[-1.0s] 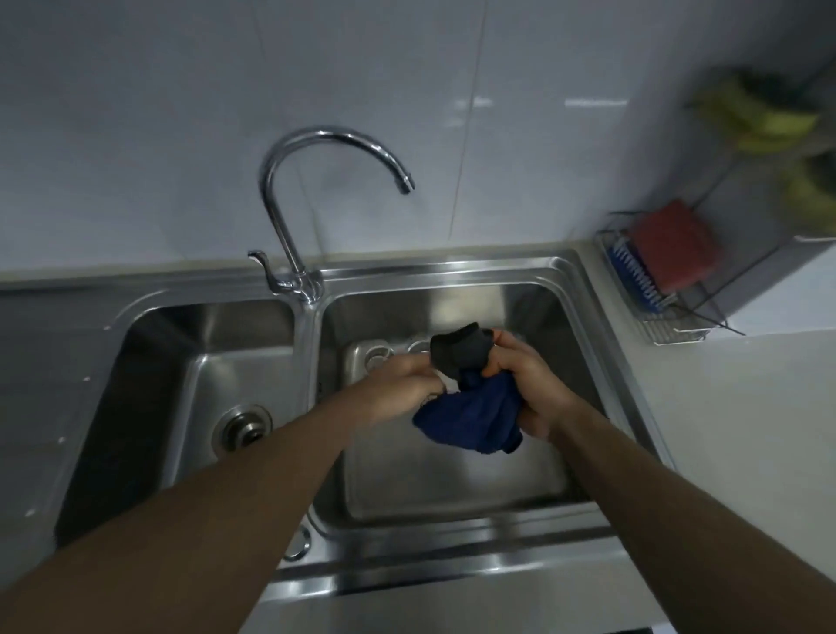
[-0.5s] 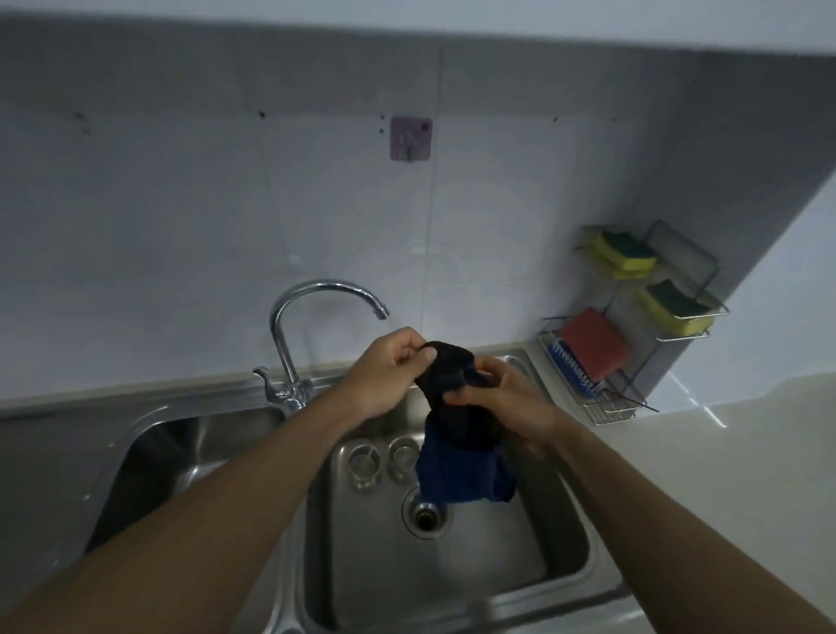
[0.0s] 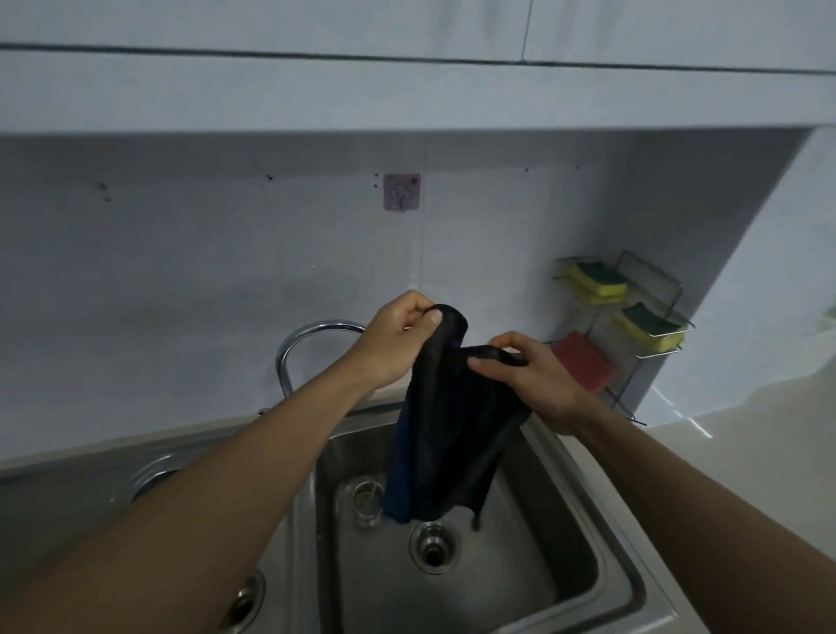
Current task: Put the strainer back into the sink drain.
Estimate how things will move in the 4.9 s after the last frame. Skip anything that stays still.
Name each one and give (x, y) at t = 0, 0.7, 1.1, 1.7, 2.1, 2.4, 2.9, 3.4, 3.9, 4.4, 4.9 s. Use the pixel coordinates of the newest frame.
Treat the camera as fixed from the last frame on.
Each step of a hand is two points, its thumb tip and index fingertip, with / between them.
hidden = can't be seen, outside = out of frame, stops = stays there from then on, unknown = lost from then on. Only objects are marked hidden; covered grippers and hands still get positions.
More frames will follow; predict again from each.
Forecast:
blue and dark gray cloth: (447, 418) (481, 354) (483, 395) (476, 418) (462, 413) (422, 429) (482, 442) (465, 425) (445, 419) (409, 355) (413, 347)
left hand: (437, 311)/(438, 324) (465, 441)/(462, 421) (443, 389)/(450, 395) (473, 393)/(465, 373) (442, 348)/(449, 360) (455, 337)/(457, 356) (443, 338)/(450, 325) (434, 323)/(441, 319) (436, 295)/(441, 296) (409, 213)/(416, 221) (399, 215)/(404, 220)
right hand: (468, 362)/(476, 354) (494, 252)/(481, 260) (509, 324)/(515, 333) (491, 351)/(480, 358) (481, 383)/(477, 346) (455, 394)/(457, 354) (459, 335)/(467, 366) (470, 318)/(464, 341) (457, 272)/(446, 288) (414, 217)/(415, 224) (407, 214)/(409, 217)

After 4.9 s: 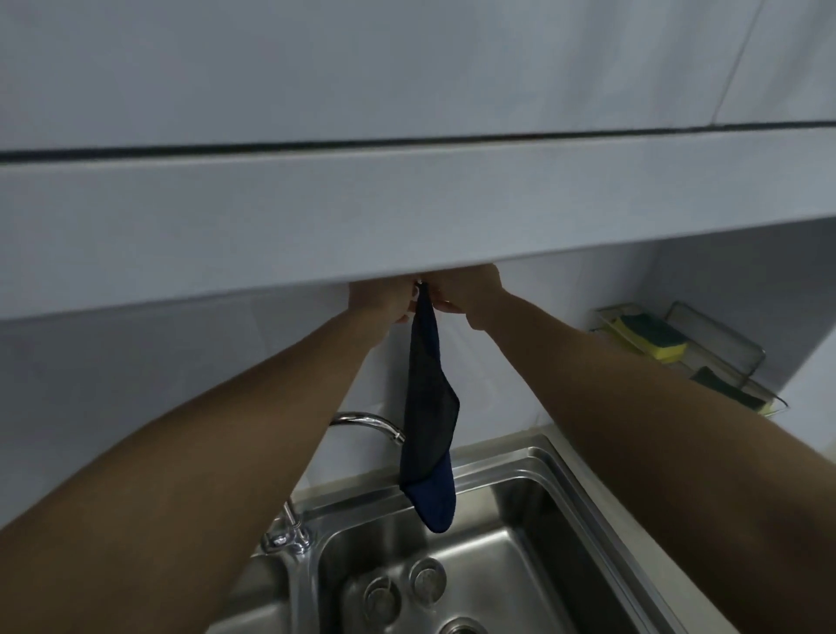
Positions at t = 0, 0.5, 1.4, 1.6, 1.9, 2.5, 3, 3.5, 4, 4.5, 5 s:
round metal sink strainer: (380, 600) (380, 600) (380, 600) (380, 600) (391, 606) (298, 591) outside outside outside stops
round metal sink strainer: (427, 579) (427, 579) (427, 579) (427, 579) (427, 579) (427, 579) (427, 579) (427, 579) (427, 579) (427, 579) (443, 607)
left hand: (412, 277)/(420, 285) (411, 357)/(416, 351) (368, 617)/(368, 601) (370, 615)/(376, 597) (367, 607)/(374, 612) (267, 602)/(277, 604) outside outside outside (391, 591)/(389, 580) (426, 611)/(432, 610)
right hand: (423, 278)/(426, 281) (452, 351)/(449, 342) (409, 624)/(409, 615) (392, 628)/(390, 620) (403, 615)/(398, 619) (315, 591)/(307, 577) outside outside (263, 620)/(256, 607) (427, 577)/(424, 561) (456, 598)/(458, 585)

